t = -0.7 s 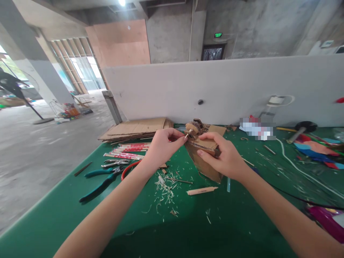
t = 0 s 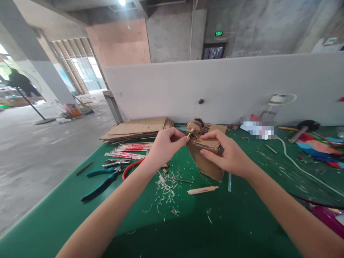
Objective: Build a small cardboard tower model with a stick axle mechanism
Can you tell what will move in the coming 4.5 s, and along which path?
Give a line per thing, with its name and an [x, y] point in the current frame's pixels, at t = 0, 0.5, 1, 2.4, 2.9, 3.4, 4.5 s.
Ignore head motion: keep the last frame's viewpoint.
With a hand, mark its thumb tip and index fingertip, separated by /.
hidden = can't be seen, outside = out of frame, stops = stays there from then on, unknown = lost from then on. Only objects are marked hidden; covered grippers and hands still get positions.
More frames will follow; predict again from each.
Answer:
cardboard tower model with stick axle: [206, 153] [206, 150] [198, 146] stops
left hand: [189, 138]/[185, 141] [188, 135]/[183, 140] [194, 145]/[189, 131] [192, 144]/[194, 144] [191, 144]/[192, 145] [192, 144]/[179, 124] [189, 140]/[185, 127]
right hand: [202, 152]/[201, 140] [207, 144]/[206, 125] [213, 135]/[213, 122] [216, 130]/[212, 131] [216, 129]/[211, 130] [215, 128]/[209, 126] [214, 131]/[210, 132]

